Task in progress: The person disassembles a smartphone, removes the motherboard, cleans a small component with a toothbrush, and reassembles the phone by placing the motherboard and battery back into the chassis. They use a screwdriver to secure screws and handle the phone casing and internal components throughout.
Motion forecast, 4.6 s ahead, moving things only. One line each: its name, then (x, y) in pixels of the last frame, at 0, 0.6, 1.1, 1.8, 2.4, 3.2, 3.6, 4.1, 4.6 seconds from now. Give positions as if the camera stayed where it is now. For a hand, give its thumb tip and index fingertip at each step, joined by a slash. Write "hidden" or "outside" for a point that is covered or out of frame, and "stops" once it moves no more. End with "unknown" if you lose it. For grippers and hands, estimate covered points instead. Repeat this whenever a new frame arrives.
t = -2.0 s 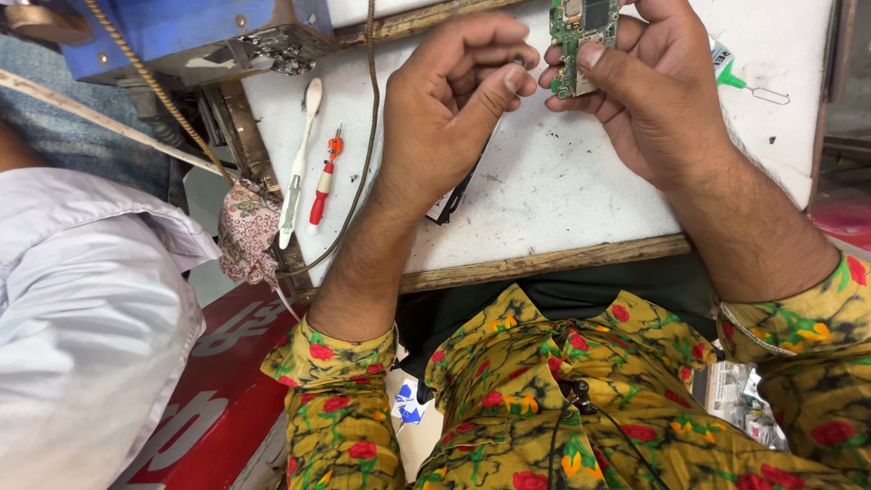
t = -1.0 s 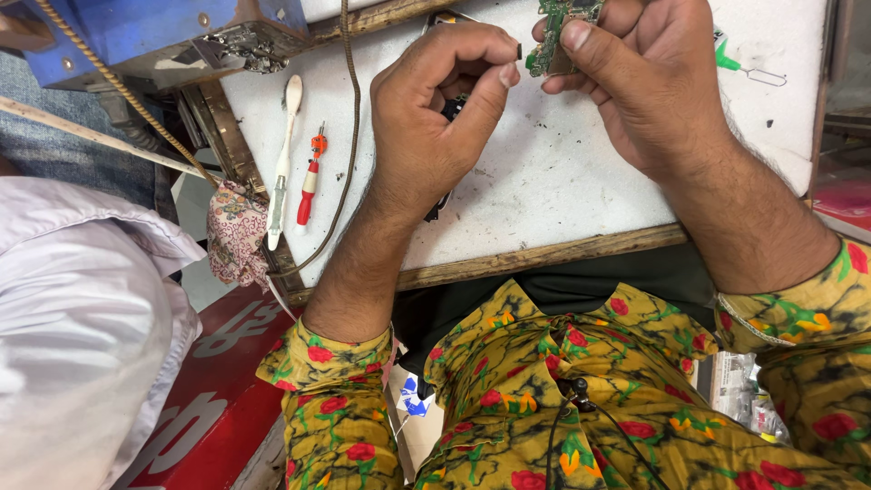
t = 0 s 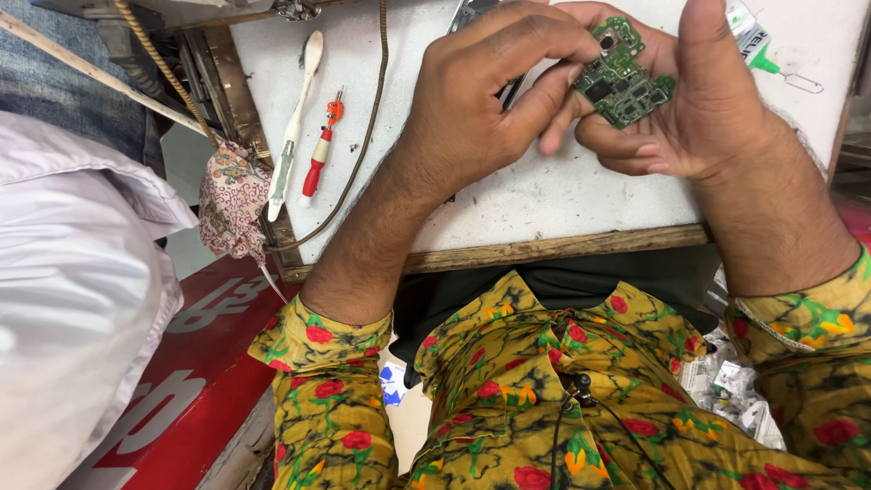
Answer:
green circuit board: (622, 79) (613, 12) outside outside (620, 4) outside (626, 5) outside outside
tiny black component: hidden hidden (573, 6) outside (571, 3) (577, 9) (575, 4) (594, 27) hidden
left hand: (576, 67)/(587, 38) (563, 26)/outside (561, 18)/outside (557, 13)/outside (562, 16)/outside (567, 26)/(567, 0) (561, 16)/outside (582, 40)/(590, 14) (585, 43)/(588, 12)
right hand: (720, 0)/(573, 59) outside (649, 16)/outside outside (679, 1)/outside (635, 16)/(631, 3) (612, 29)/outside outside (614, 18)/outside

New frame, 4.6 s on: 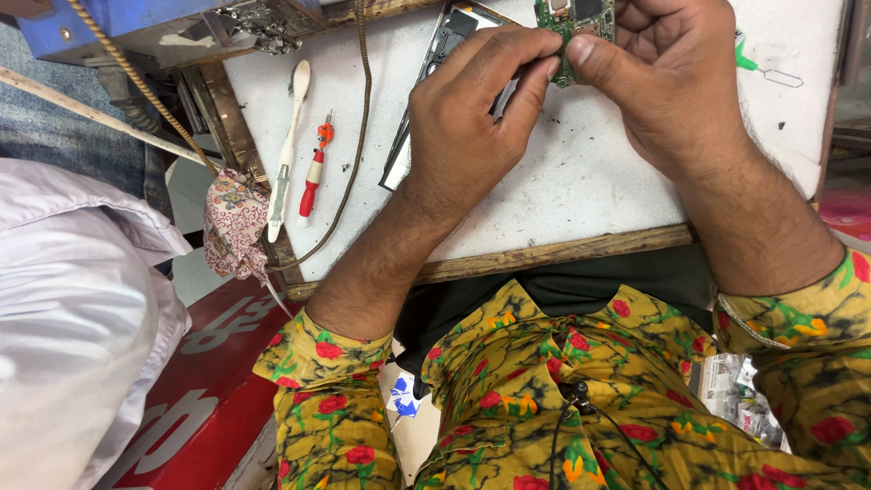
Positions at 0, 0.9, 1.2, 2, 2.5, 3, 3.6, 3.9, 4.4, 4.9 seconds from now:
green circuit board: (577, 23) (593, 28) (589, 34) (584, 60) (582, 73) (596, 52) (652, 33) (603, 40) (547, 45) (590, 12)
left hand: (553, 65)/(551, 37) (557, 72)/(555, 48) (560, 72)/(558, 50) (412, 47)/(394, 88) (521, 76)/(515, 64) (555, 84)/(548, 58) (432, 74)/(431, 57) (432, 79)/(438, 69) (486, 63)/(476, 42) (530, 99)/(525, 81)
right hand: (577, 40)/(583, 11) (580, 51)/(598, 6) (585, 54)/(603, 11) unknown

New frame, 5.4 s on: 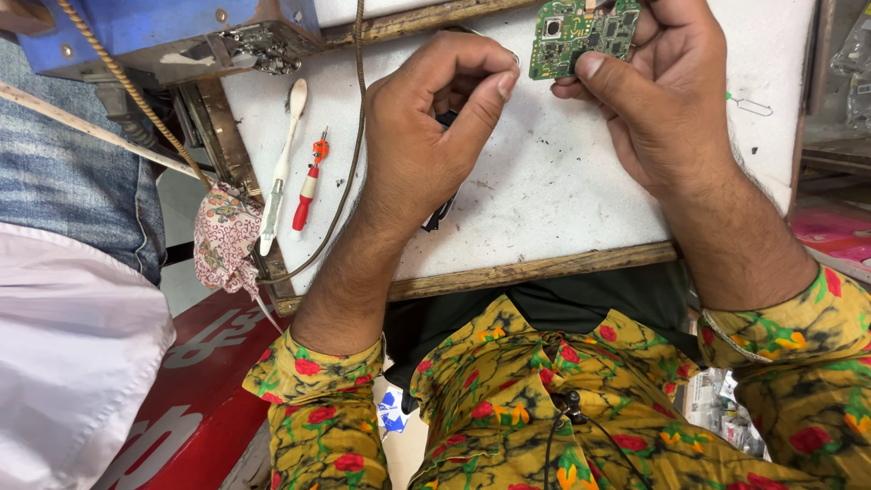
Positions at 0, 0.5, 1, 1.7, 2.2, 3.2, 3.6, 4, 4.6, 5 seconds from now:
green circuit board: (582, 37) (580, 45) (592, 55) (592, 56) (597, 56) (576, 49) (576, 42) (579, 38) (583, 21) (569, 42)
white phone battery with black edges: (424, 194) (424, 194) (424, 194) (424, 194) (424, 194) (424, 194) (424, 194) (441, 169) (404, 155) (402, 132)
left hand: (508, 81)/(508, 65) (530, 89)/(536, 67) (537, 101)/(515, 29) (533, 98)/(535, 61) (537, 92)/(538, 60) (498, 62)/(507, 47) (430, 25)/(432, 32) (448, 177)/(424, 144) (429, 184)/(413, 136) (410, 160)/(421, 130)
right hand: (588, 55)/outside (583, 63)/outside (565, 86)/(606, 0) (569, 86)/(606, 14) (572, 86)/(614, 17) (594, 47)/(583, 18) (573, 45)/(568, 20) (567, 51)/(563, 16) (590, 28)/outside (602, 20)/outside

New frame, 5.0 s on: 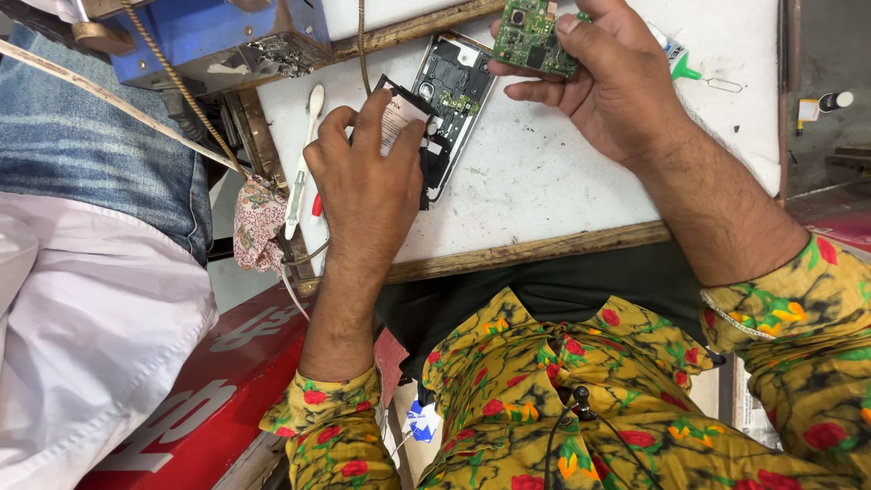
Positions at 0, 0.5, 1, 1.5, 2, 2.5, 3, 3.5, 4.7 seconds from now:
green circuit board: (542, 38) (514, 69) (476, 100) (535, 102) (569, 74) (540, 88) (563, 78) (569, 72) (560, 84)
white phone battery with black edges: (399, 127) (394, 134) (375, 143) stops
white toothbrush: (303, 161) (303, 161) (303, 161) (303, 161) (297, 145) (284, 150) (494, 125) (537, 138) (516, 132)
left hand: (408, 154)/(417, 125) (423, 167)/(414, 129) (464, 123)/(455, 103) (523, 118)/(546, 123) (298, 176)/(278, 158) (321, 190)/(302, 167) (492, 182)/(521, 131) (513, 184)/(538, 136) (512, 172)/(512, 107)
right hand: (567, 16)/outside (535, 49)/outside (530, 61)/(488, 23) (594, 45)/(508, 44) outside outside outside/(566, 7) outside/(580, 11) (674, 3)/(572, 8)

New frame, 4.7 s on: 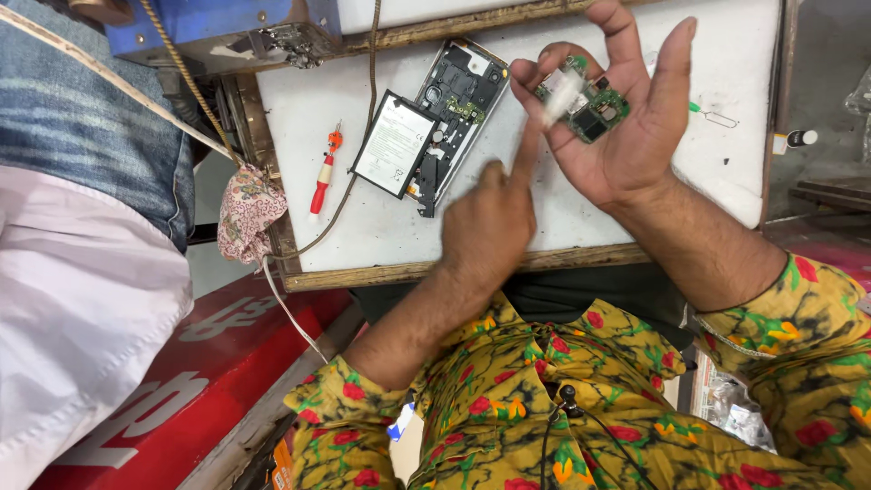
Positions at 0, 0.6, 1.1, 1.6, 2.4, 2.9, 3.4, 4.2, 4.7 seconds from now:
green circuit board: (582, 99) (588, 87) (558, 110) (523, 74) (463, 41) (424, 31) (451, 37) (463, 65) (469, 81)
white toothbrush: (531, 143) (377, 139) (328, 158) stops
glue tube with green nozzle: (659, 84) (659, 84) (659, 84) (659, 84) outside hidden hidden hidden hidden
phone screen frame with silver back: hidden hidden hidden outside outside outside outside (591, 31) (645, 37)
left hand: (523, 181)/(531, 118) (383, 169)/(386, 135) (482, 153)/(470, 92) (522, 113)/(502, 37) (478, 75)/(432, 12) (452, 63)/outside (460, 76)/(420, 7) (556, 68)/(540, 37) (570, 79)/(565, 25)
right hand: (700, 32)/(601, 28) (698, 37)/(602, 18) (642, 37)/(558, 22) (601, 79)/outside outside outside outside outside (707, 5)/outside

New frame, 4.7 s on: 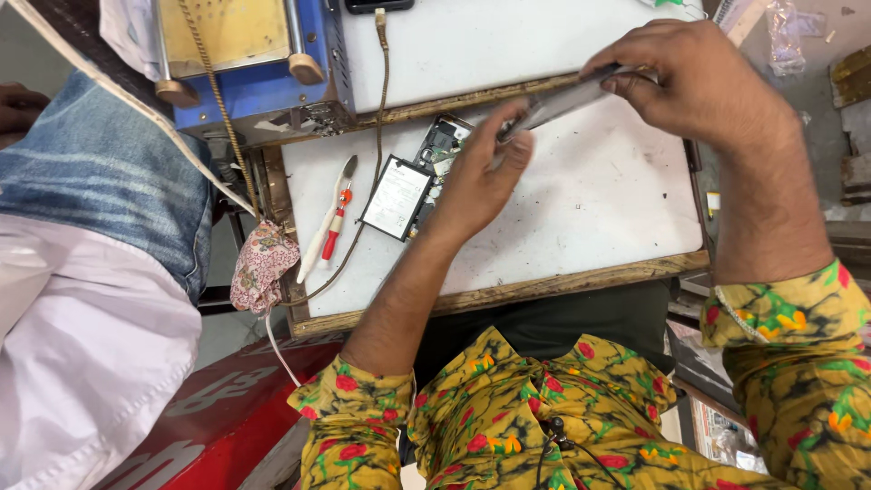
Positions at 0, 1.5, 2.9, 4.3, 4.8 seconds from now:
phone screen frame with silver back: (565, 101) (550, 37) (552, 59) (526, 243) (529, 234)
left hand: (524, 140)/(517, 104) (563, 113)/(526, 51) (573, 117)/(534, 47) (506, 301)/(484, 260) (496, 257)/(472, 220)
right hand: (617, 84)/(595, 64) (581, 24)/outside (565, 39)/(574, 2) unknown

